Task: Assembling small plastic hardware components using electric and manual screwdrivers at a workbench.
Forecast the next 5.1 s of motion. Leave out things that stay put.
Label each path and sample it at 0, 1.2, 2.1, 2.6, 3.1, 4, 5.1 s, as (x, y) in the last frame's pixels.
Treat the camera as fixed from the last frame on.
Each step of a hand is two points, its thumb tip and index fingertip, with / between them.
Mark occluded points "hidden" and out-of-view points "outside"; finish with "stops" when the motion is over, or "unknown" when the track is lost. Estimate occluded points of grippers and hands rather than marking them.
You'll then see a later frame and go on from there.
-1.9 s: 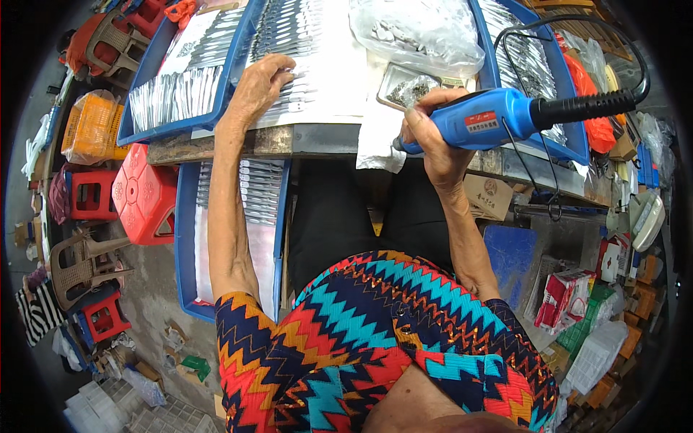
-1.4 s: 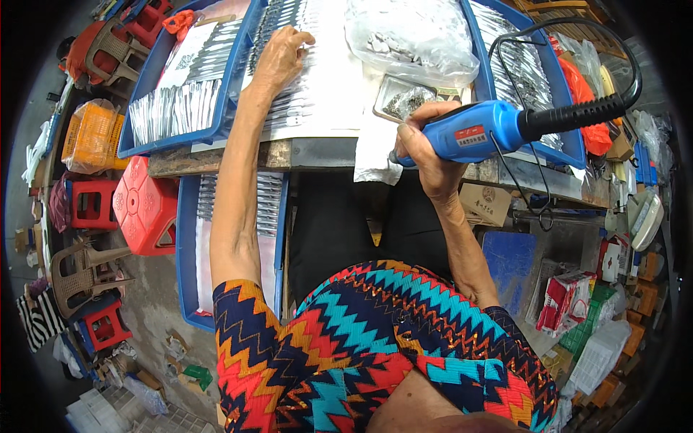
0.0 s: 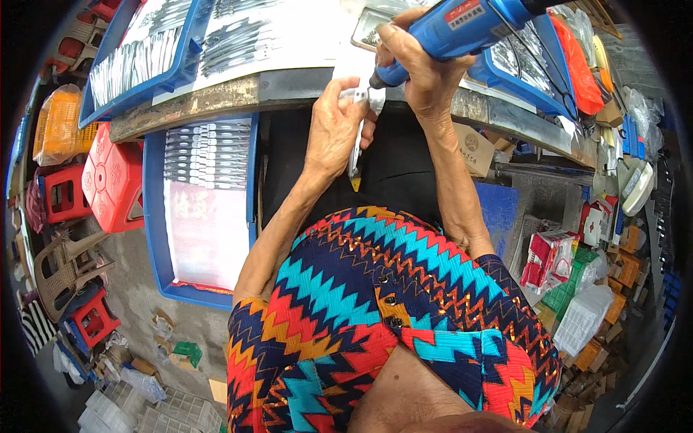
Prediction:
blue electric screwdriver: (468, 22) (466, 23) (446, 25) (427, 18) (442, 17) (441, 23) (412, 22)
right hand: (390, 31)/(404, 19) (409, 14)/(406, 11) outside/(386, 3) (370, 14)/(380, 8) (380, 12)/(386, 9) (380, 7)/(387, 4) (357, 16)/(367, 14)

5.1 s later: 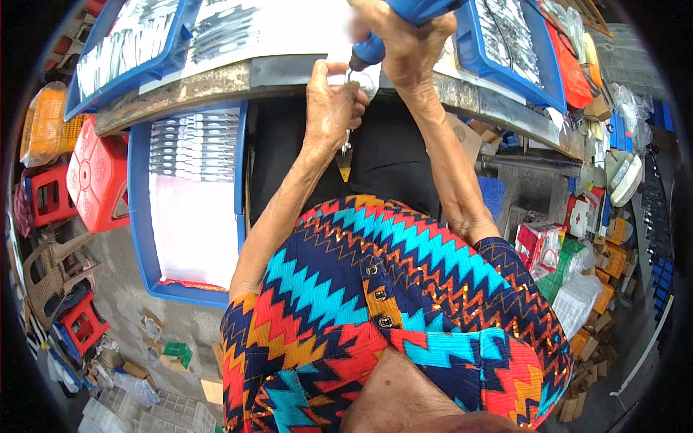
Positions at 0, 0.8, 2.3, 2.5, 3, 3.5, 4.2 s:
blue electric screwdriver: (417, 6) (476, 8) (478, 40) (479, 45) (481, 50) (480, 41) (469, 13)
left hand: (359, 82)/(349, 71) (360, 81)/(347, 67) outside outside outside outside (353, 87)/(346, 69)
right hand: outside (395, 8)/(398, 5) (380, 36)/(401, 22) (383, 37)/(404, 21) (387, 36)/(409, 20) (383, 40)/(397, 26) (385, 16)/(400, 5)

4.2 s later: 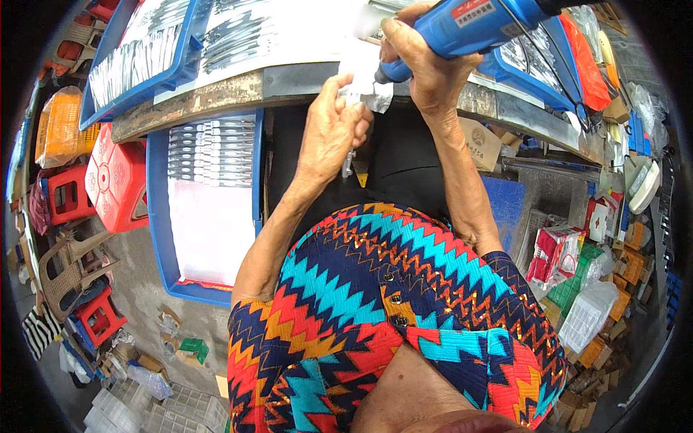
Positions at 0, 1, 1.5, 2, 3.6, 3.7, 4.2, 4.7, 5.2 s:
blue electric screwdriver: (476, 19) (477, 22) (470, 21) (465, 23) (449, 19) (448, 19) (434, 22) (404, 18) (416, 13)
slim gray and white plastic component: (351, 136) (363, 126) stops
right hand: (391, 27)/(406, 14) (411, 11)/(414, 4) (407, 7)/outside (404, 4)/outside (386, 4)/outside (386, 3)/outside (380, 3)/(387, 1) (346, 7)/(358, 9) (348, 14)/(366, 2)

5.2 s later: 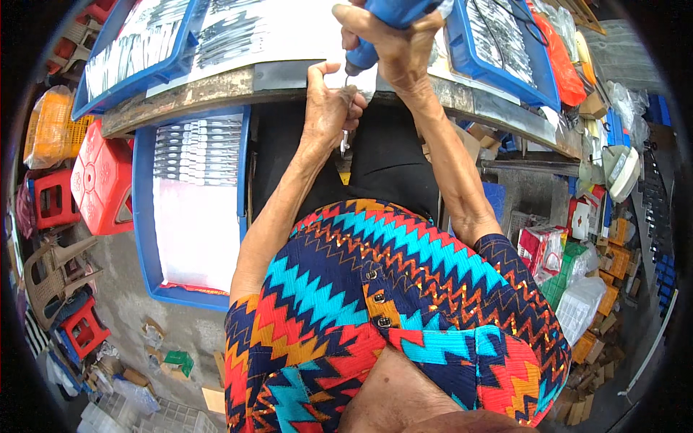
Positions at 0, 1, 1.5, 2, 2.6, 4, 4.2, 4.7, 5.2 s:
blue electric screwdriver: (398, 10) (446, 17) (449, 16) (451, 20) (451, 25) (443, 9) (442, 8) (442, 12) (435, 14)
left hand: (355, 88)/(340, 71) (250, 4)/outside (255, 19)/(263, 9) outside outside (350, 88)/(339, 75) stops
right hand: (338, 10)/(355, 0) (366, 25)/(379, 17) (366, 26)/(376, 17) (365, 27)/(379, 16) (363, 32)/(380, 18) (369, 17)/(384, 6) (375, 16)/(388, 5) (385, 6)/outside (381, 2)/outside

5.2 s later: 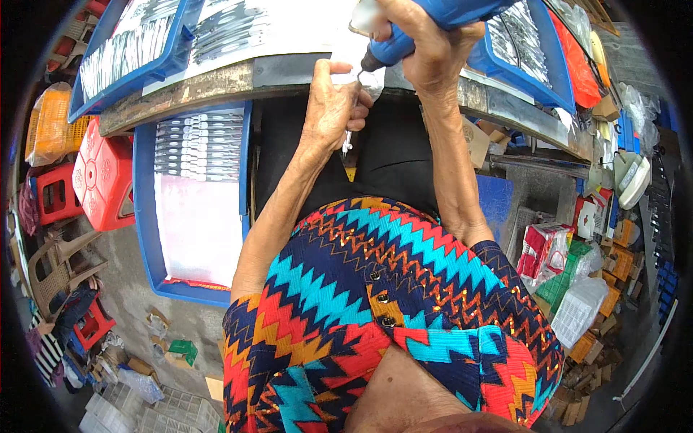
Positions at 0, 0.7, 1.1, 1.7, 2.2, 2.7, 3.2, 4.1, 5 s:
blue electric screwdriver: (453, 10) (430, 13) (439, 6) (426, 9) (419, 13) (401, 8) outside outside hidden
slim gray and white plastic component: (351, 116) (352, 116) (355, 116) (354, 115) (357, 116) (355, 119) (344, 123) (321, 133) (309, 164)
left hand: (362, 83)/(350, 71) (361, 81)/(350, 70) (361, 81)/(350, 69) (362, 81)/(349, 69) (364, 82)/(353, 69) (360, 82)/(350, 73) (361, 84)/(350, 72) (330, 103)/(328, 93) (317, 142)/(321, 144)
right hand: outside outside outside outside outside outside (344, 17)/(358, 10) outside outside

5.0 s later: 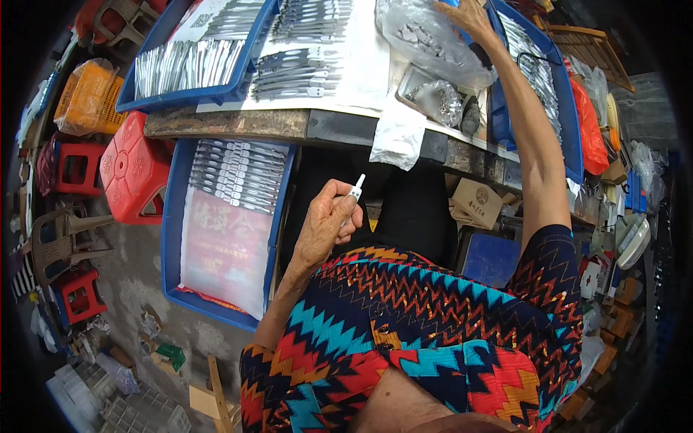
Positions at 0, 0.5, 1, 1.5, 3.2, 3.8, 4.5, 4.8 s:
slim gray and white plastic component: (343, 214) (354, 211) (362, 209) (359, 210) (380, 172) stops
manual screwdriver with gray wrapped handle: (471, 113) (471, 113) (471, 113) (470, 107) (431, 188) (427, 189) (431, 181) (426, 179)
left hand: (354, 196)/(355, 197) (362, 194)/(365, 196) (368, 192)/(372, 193) (365, 193)/(370, 194) (391, 156)/(395, 160) (390, 158)/(391, 166) stops
right hand: (437, 5)/outside (429, 1)/outside (462, 24)/(469, 19) (464, 109)/(467, 103) (428, 201)/(428, 182) (425, 204)/(426, 182) (433, 194)/(431, 171) (430, 197)/(421, 174)

